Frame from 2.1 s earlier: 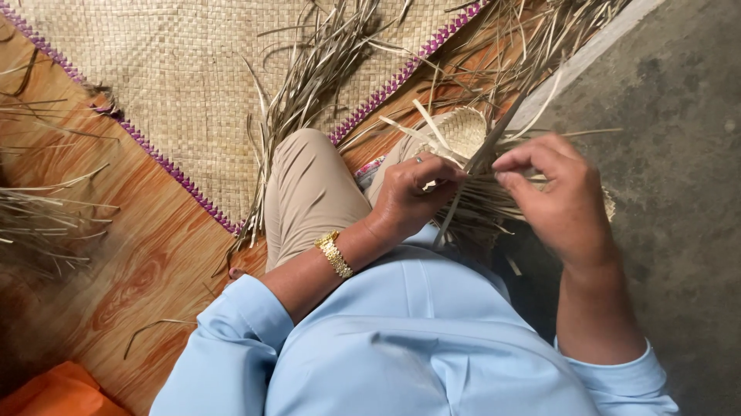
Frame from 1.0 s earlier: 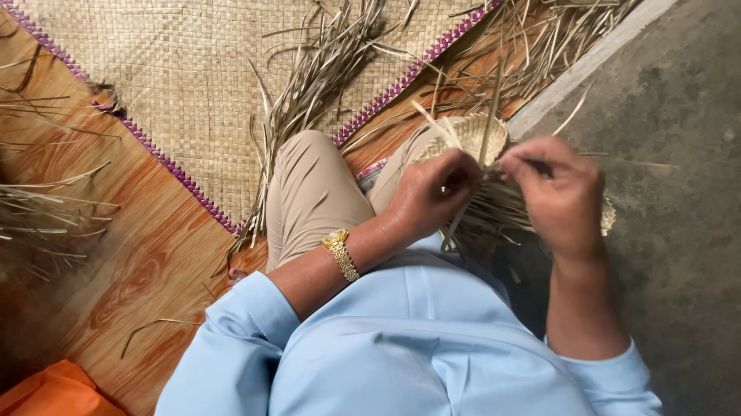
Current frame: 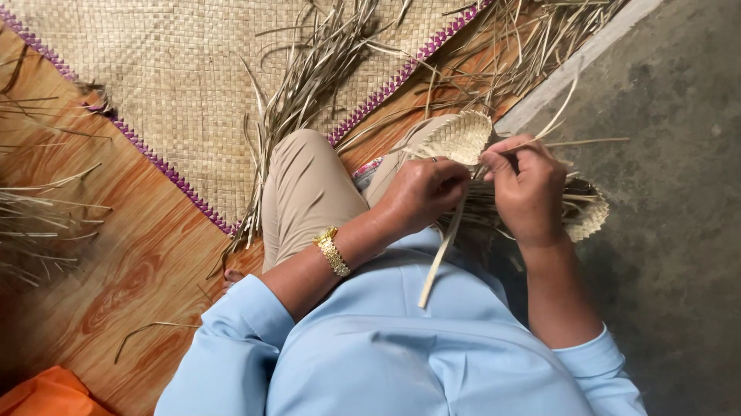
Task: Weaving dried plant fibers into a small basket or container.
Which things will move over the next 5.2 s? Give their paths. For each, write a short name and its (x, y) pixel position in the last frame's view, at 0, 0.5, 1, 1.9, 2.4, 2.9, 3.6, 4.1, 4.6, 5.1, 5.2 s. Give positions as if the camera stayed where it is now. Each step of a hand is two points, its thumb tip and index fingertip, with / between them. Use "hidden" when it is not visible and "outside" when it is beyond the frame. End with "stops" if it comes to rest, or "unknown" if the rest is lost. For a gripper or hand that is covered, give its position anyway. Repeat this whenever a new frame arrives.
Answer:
partly woven straw basket with loose strands: (467, 157) (468, 157) (468, 157) (464, 175) (465, 176) (462, 165) (458, 159) (463, 150) (455, 147) (450, 154) (448, 152)
left hand: (464, 190)/(467, 180) (461, 169)/(462, 164) (464, 174)/(465, 168) (462, 183)/(469, 180) (463, 165)/(465, 163) (466, 190)/(463, 176) (456, 158)/(458, 171) (468, 164)/(462, 150) (449, 161)/(447, 153) (455, 180)/(450, 178) (446, 176)/(450, 173)
right hand: (484, 149)/(490, 155) (472, 199)/(471, 181) (474, 190)/(464, 194) (471, 166)/(481, 132) (469, 173)/(470, 162) (456, 138)/(464, 144) (479, 158)/(482, 154) (472, 162)/(467, 143) (458, 165)/(463, 158) (404, 229)/(404, 227) (409, 229)/(398, 221)

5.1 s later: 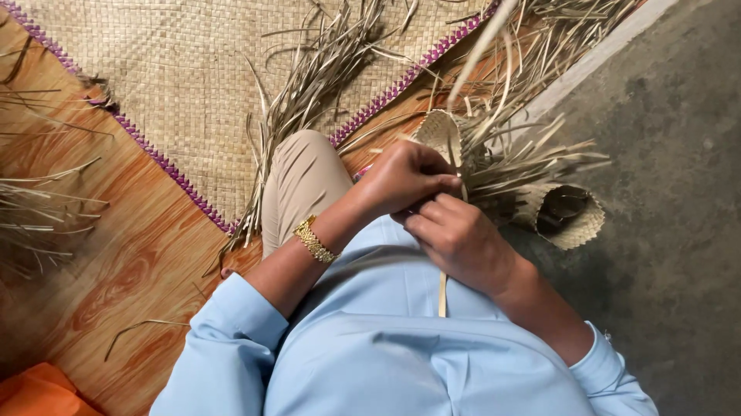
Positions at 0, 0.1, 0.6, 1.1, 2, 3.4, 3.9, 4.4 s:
partly woven straw basket with loose strands: (454, 156) (452, 154) (451, 148) (455, 156) (454, 135) (446, 128) (443, 126) (442, 121)
left hand: (458, 182)/(452, 180) (449, 178)/(453, 175) (451, 168)/(457, 165) (465, 197)/(465, 189) (482, 174)/(473, 171) (465, 150)/(462, 154) (464, 146)/(463, 147) (459, 141)/(459, 139)
right hand: (407, 228)/(408, 226) (412, 228)/(403, 220) (471, 181)/(469, 190) (474, 186)/(479, 196) (489, 142)/(498, 142) (484, 138)/(479, 128) (475, 138)/(478, 137) (486, 125)/(480, 109)

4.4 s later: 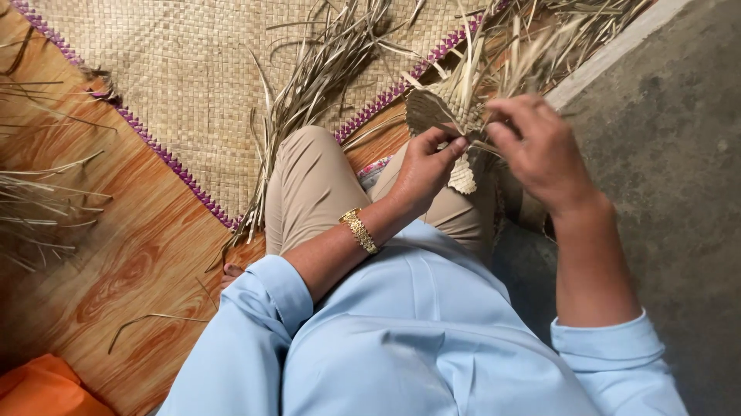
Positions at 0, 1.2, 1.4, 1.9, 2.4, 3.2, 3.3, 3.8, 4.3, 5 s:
partly woven straw basket with loose strands: (448, 120) (441, 119) (443, 117) (439, 127) (441, 130) (444, 127) (442, 127) (445, 126) (431, 122) (436, 121)
left hand: (465, 141)/(465, 138) (459, 129)/(455, 147) (458, 131)/(448, 147) (458, 136)/(444, 149) (467, 143)/(452, 155) (473, 151)/(459, 144) (474, 148)/(457, 151) (475, 148)/(470, 148) (446, 123)/(447, 146) (484, 157)/(482, 145)
right hand: (494, 125)/(489, 109) (519, 128)/(501, 131) (590, 95)/(562, 98) (544, 115)/(530, 108) (575, 108)/(595, 87) (490, 164)/(495, 153) (490, 160)/(496, 150) (480, 155)/(481, 148) (481, 150)/(477, 140) (491, 153)/(502, 139)

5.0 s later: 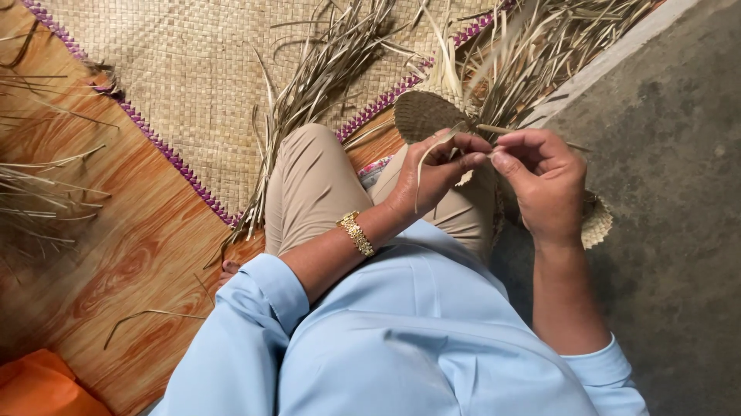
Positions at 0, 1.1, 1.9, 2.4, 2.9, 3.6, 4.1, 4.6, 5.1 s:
partly woven straw basket with loose strands: (440, 119) (438, 121) (440, 129) (429, 133) (430, 136) (432, 138) (427, 139) (429, 139) (446, 157)
left hand: (487, 155)/(485, 144) (470, 155)/(445, 150) (452, 179)/(448, 162) (438, 139)/(454, 157) (445, 154)/(460, 161) (456, 160)/(464, 157) (454, 148)/(456, 141) (469, 155)/(465, 150) (468, 168)/(467, 182)
right hand: (494, 151)/(504, 138) (504, 155)/(496, 157) (460, 171)/(461, 172) (476, 159)/(476, 163) (475, 156)/(477, 161) (472, 156)/(481, 158) (469, 156)/(478, 157) (470, 154)/(471, 149) (500, 111)/(513, 109)

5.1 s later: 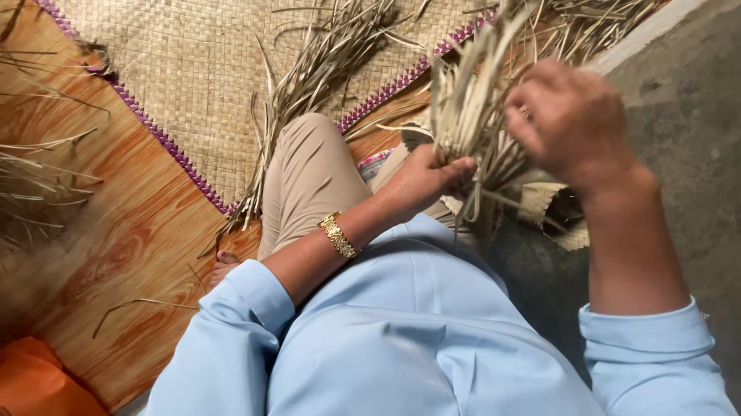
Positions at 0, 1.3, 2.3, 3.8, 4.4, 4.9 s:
partly woven straw basket with loose strands: (452, 150) (462, 166) (464, 157) (465, 179) (464, 164) (473, 158)
left hand: (473, 162)/(472, 176) (459, 180)/(455, 184) (465, 182)/(471, 180) (465, 202)/(455, 206) (463, 181)/(440, 193) (475, 174)/(475, 176)
right hand: (509, 105)/(522, 103) (484, 184)/(498, 184) (469, 166)/(474, 161) (464, 130)/(471, 134) (507, 203)/(488, 196) (498, 182)/(484, 186)

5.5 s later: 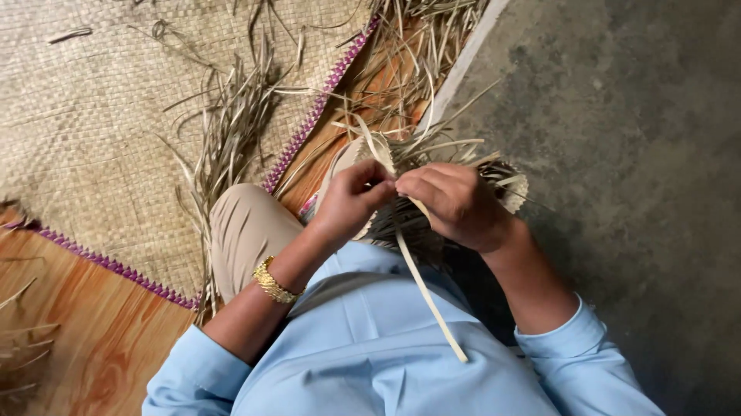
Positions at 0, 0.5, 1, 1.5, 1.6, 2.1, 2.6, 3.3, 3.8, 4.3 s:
partly woven straw basket with loose strands: (382, 173) (421, 171) (421, 170) (417, 169) (417, 169) (417, 167) (419, 169) (409, 166) (386, 154) (384, 156)
left hand: (394, 185)/(394, 181) (432, 185)/(418, 171) (435, 197)/(432, 188) (424, 197)/(427, 189) (426, 199)/(428, 190) (425, 192)/(423, 195) (437, 205)/(425, 211) (415, 176)/(416, 181) (410, 163)/(414, 171) (411, 163)/(418, 170)
right hand: (406, 183)/(395, 190) (437, 174)/(435, 173) (434, 174)/(438, 173) (438, 194)/(442, 189) (440, 197)/(443, 190) (454, 170)/(449, 169) (464, 197)/(471, 200) (418, 210)/(418, 204) (398, 207)/(387, 208) (406, 198)/(396, 201)

